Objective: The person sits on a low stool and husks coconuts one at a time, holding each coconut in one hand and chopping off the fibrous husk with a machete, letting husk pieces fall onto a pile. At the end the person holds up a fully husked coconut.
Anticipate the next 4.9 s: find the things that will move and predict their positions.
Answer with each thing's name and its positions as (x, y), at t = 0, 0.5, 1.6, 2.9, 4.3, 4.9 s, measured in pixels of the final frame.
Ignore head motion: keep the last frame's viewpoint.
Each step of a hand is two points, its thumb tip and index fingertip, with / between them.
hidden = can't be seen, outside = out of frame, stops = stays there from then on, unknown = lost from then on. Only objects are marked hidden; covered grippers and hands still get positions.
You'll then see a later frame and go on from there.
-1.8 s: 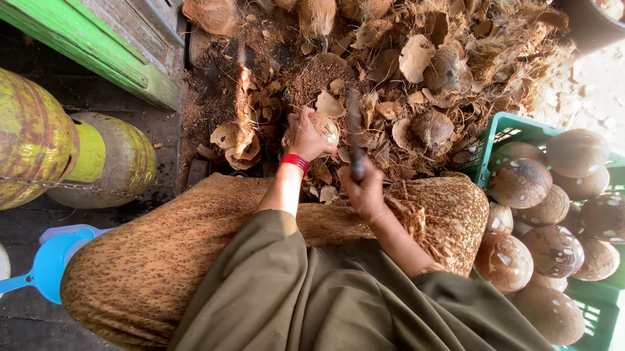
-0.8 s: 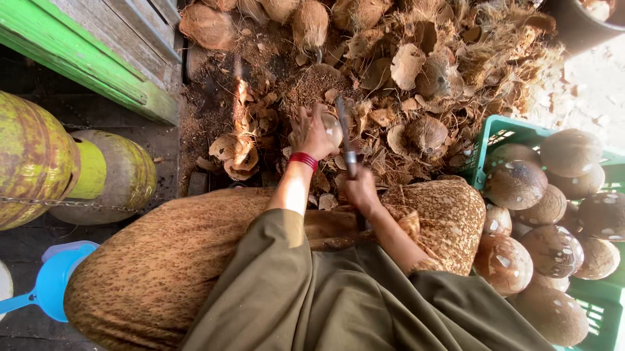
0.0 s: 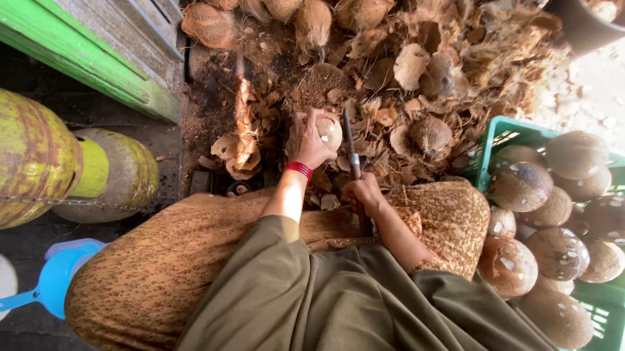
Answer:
machete with wooden handle: (354, 163) (352, 135) (359, 157) (356, 156) (353, 126) (362, 145)
left hand: (334, 154)/(318, 112) (335, 148)/(306, 113) (327, 150)/(308, 112) (331, 147)/(304, 113) (334, 150)/(320, 113) (334, 148)/(316, 106)
right hand: (344, 189)/(349, 188) (345, 167)/(348, 170) (349, 177)/(353, 176) (346, 180)/(353, 177) (347, 177)/(356, 176) (351, 173)/(357, 171)

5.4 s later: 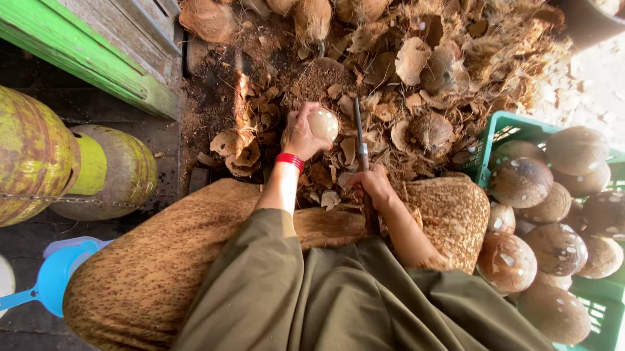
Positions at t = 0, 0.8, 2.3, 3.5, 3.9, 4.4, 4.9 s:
pale brown coconut: (321, 125) (323, 119) (317, 128) (332, 130) (321, 134) (325, 134) (337, 132)
left hand: (335, 149)/(320, 106) (336, 133)/(314, 101) (339, 135)/(298, 114) (333, 148)/(328, 112) (337, 156)/(315, 115) (337, 157)/(317, 116) (341, 154)/(333, 110)

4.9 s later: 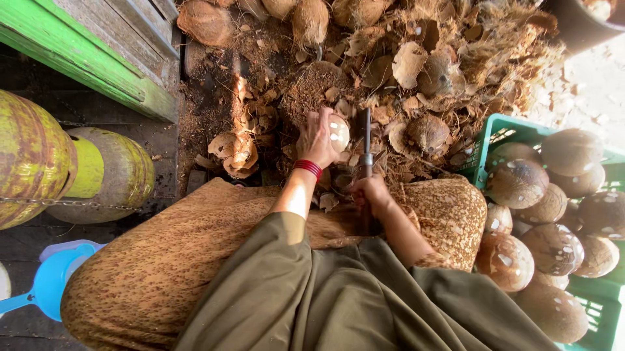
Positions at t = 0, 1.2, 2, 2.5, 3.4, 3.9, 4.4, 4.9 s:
machete with wooden handle: (368, 163) (389, 124) (354, 169) (355, 169) (357, 163) stops
left hand: (338, 155)/(330, 112) (338, 157)/(327, 115) (335, 153)/(315, 111) (339, 149)/(307, 114) (341, 153)/(320, 109) (341, 156)/(321, 112) (340, 154)/(319, 111) (340, 149)/(326, 109)
right hand: (345, 188)/(351, 185) (357, 169)/(363, 175) (344, 194)/(349, 193) (343, 195)/(350, 194) (346, 186)/(353, 187) stops

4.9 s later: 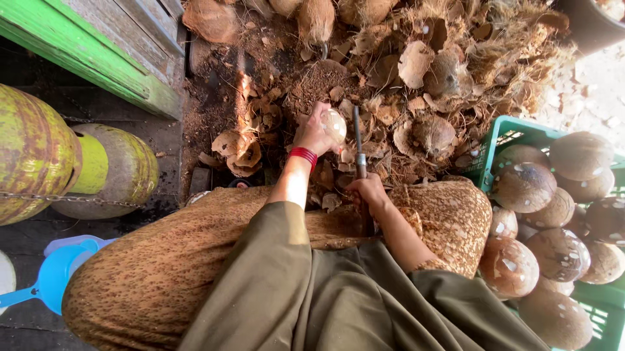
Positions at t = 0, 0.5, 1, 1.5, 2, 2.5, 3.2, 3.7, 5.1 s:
pale brown coconut: (331, 128) (334, 126) (334, 127) (319, 134) (327, 131) (326, 130) (323, 137) (325, 138) (322, 131)
machete with wooden handle: (360, 163) (363, 141) (372, 126) (362, 161) (351, 155) (368, 124) (366, 140) (362, 150) (370, 127)
left hand: (343, 149)/(330, 108) (340, 146)/(329, 105) (342, 149)/(330, 109) (327, 155)/(326, 114) (326, 151)/(325, 111) (330, 153)/(327, 110) (339, 149)/(308, 119) (339, 158)/(323, 117) (334, 154)/(323, 112)
right hand: (347, 185)/(353, 184) (354, 173)/(359, 172) (355, 166)/(361, 165) (349, 185)/(355, 183) (350, 181)/(351, 172) (349, 170)/(358, 172) (351, 174)/(356, 174) (349, 179)/(356, 178) (352, 168)/(361, 168)

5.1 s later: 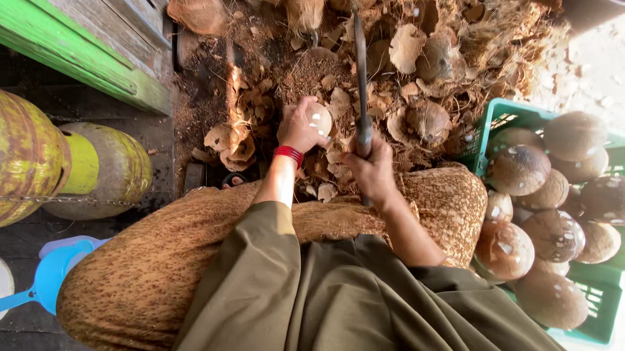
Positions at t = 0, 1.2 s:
pale brown coconut: (315, 121) (105, 120)
machete with wooden handle: (363, 115) (368, 143)
left hand: (329, 144)/(316, 102) (36, 160)/(107, 99)
right hand: (347, 158)/(356, 157) (361, 167)/(364, 166)

